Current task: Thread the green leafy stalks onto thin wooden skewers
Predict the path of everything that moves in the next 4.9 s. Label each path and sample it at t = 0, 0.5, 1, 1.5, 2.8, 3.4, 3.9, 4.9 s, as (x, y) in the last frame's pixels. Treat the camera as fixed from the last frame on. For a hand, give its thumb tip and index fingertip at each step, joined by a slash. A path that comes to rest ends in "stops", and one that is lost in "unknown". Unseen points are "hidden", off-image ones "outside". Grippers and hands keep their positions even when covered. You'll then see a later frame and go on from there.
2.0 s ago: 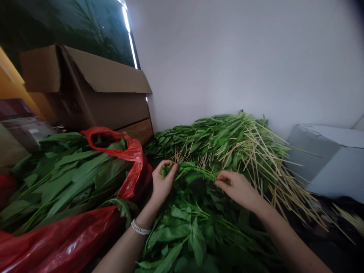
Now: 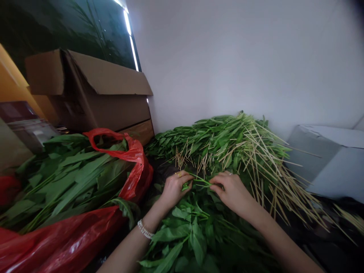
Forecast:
bunch of green leaves: (185, 187) (185, 185) (165, 172) (186, 185) (188, 188) (185, 185) (181, 179) (191, 189)
left hand: (191, 183)/(196, 179) (190, 182)/(193, 180) (173, 166)/(176, 167) (194, 181)/(197, 177) (196, 186)/(201, 179) (191, 184)/(195, 183) (184, 176)/(186, 177) (198, 188)/(201, 185)

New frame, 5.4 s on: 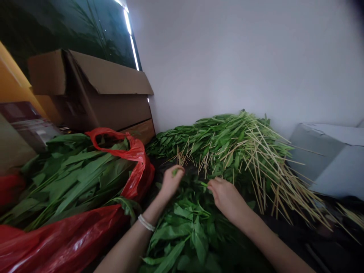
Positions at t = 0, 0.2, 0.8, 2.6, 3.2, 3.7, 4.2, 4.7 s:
bunch of green leaves: (176, 174) (175, 172) (193, 191) (178, 176) (173, 168) (179, 132) (174, 139) (181, 143)
left hand: (183, 174)/(187, 175) (182, 168)/(184, 168) (202, 190)/(207, 186) (181, 165)/(183, 167) (170, 149)/(173, 151) (171, 107)/(174, 109) (170, 117)/(173, 120) (185, 138)/(187, 137)

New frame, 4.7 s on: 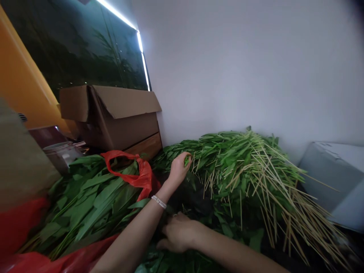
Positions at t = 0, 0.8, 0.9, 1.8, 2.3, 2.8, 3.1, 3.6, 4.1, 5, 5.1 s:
left hand: (192, 159)/(194, 157) (212, 188)/(210, 171) (209, 180)/(211, 178) (205, 259)/(206, 226) (199, 238)/(200, 222) (196, 247)/(196, 230) (196, 248)/(196, 230) (191, 241)/(193, 218) (204, 261)/(210, 252) (193, 220)/(194, 212) (199, 225)/(199, 215)
right hand: (159, 250)/(160, 235) (155, 256)/(149, 231) (157, 256)/(152, 231) (192, 206)/(185, 195) (187, 200)/(182, 197) (184, 185)/(182, 187) (190, 169)/(189, 166) (213, 203)/(210, 200) (253, 272)/outside (232, 196)/(234, 207) (232, 195)/(236, 209)

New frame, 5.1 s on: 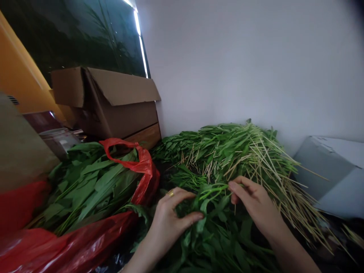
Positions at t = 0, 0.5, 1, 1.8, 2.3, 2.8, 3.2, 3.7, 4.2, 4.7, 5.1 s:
green leafy stalk: (212, 192) (210, 200) (237, 174) (216, 189) (212, 197) (213, 199) (210, 202) (204, 199) (210, 198) (212, 201) (212, 202)
left hand: (196, 208)/(196, 200) (194, 193)/(194, 198) unknown
right hand: (229, 182)/(231, 194) (230, 197)/(226, 195) (268, 172)/(266, 167) (238, 191)/(233, 183) (232, 196)/(225, 195) (229, 196)/(222, 195) (226, 202)/(217, 202) (229, 198)/(220, 195) (230, 197)/(221, 195) (227, 202)/(217, 200) (223, 206)/(215, 203)

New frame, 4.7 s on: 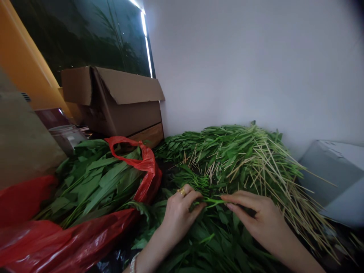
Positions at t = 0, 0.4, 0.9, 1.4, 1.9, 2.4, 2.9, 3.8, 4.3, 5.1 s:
bunch of green leaves: hidden hidden hidden (198, 206) (195, 207) (180, 187) (187, 194) (199, 210) (180, 196) (200, 209)
left hand: (203, 203)/(204, 200) (200, 204)/(206, 204) (179, 179)/(180, 185) (211, 210)/(217, 209) (200, 206)/(207, 209) (181, 177)/(182, 183) (201, 192)/(197, 197) (203, 207)/(203, 214) (184, 173)/(186, 178) (218, 206)/(219, 203)
right hand: (229, 204)/(219, 201) (226, 207)/(217, 204) (232, 203)/(224, 204) (227, 204)/(215, 204) (226, 204)/(217, 205) (231, 200)/(225, 201) (227, 201)/(222, 202) (221, 209)/(219, 218) (230, 198)/(223, 199) (225, 206)/(216, 212)

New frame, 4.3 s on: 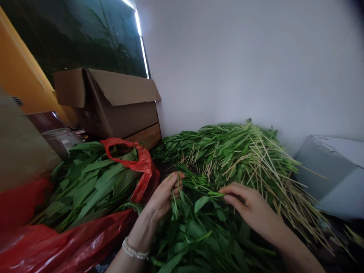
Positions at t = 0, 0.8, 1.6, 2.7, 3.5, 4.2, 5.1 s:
green leafy stalk: (213, 196) (205, 197) hidden hidden hidden hidden hidden
bunch of green leaves: (176, 196) (196, 207) (176, 195) (186, 195) (187, 202) (176, 191) (200, 204)
green leafy stalk: (199, 239) (199, 239) (196, 241) (212, 190) (212, 194) (208, 194) (209, 201)
left hand: (179, 173)/(181, 178) (213, 204)/(215, 201) (178, 167)/(180, 179) (201, 199)/(200, 194) (201, 197)/(202, 197) (180, 178)/(180, 183) (206, 206)/(213, 206)
right hand: (225, 196)/(219, 197) (221, 204)/(213, 210) (204, 234)/(205, 248) (230, 186)/(223, 182) (227, 188)/(221, 185) (222, 191)/(217, 192) (212, 198)/(216, 211)

